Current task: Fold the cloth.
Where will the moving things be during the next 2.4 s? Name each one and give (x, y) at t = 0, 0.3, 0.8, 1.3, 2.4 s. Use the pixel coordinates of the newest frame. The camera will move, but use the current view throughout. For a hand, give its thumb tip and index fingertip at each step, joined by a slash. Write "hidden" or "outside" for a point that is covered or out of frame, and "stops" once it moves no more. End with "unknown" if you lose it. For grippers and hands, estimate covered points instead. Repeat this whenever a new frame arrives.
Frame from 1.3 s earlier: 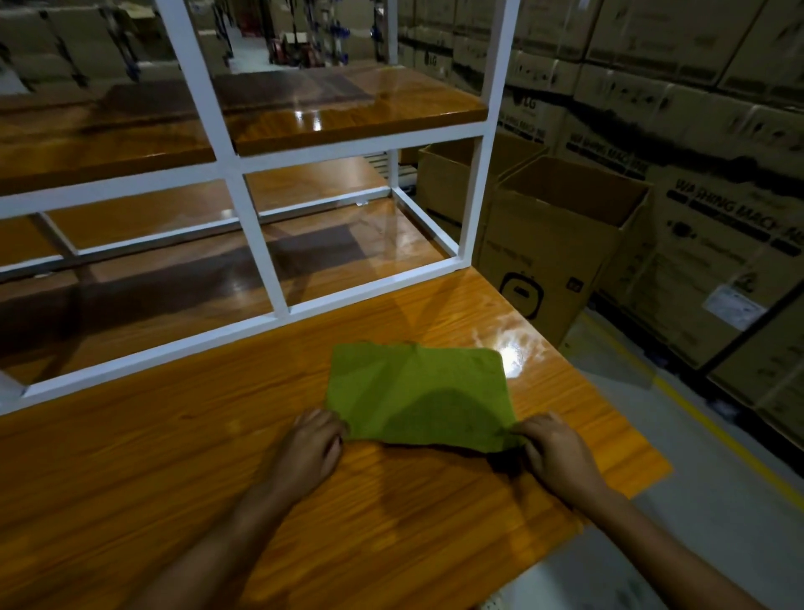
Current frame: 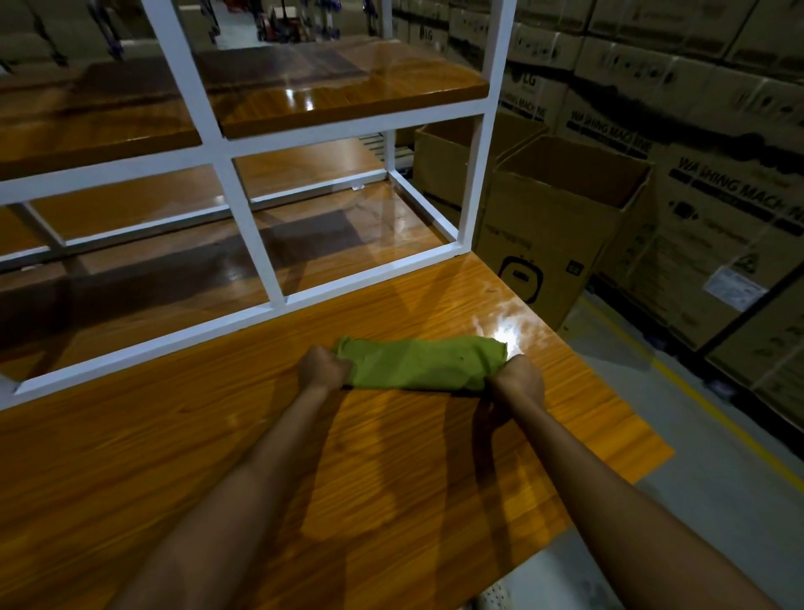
green cloth: (422, 363) (451, 361) (485, 360) (464, 361) (531, 346)
left hand: (347, 366)/(339, 373) (400, 315)/(394, 312) (467, 364)/(458, 362) (436, 381)/(434, 379) (507, 345)/(519, 323)
right hand: (493, 384)/(499, 381) (493, 378)/(502, 373) (519, 371)/(524, 391) (503, 375)/(509, 380) (543, 367)/(543, 348)

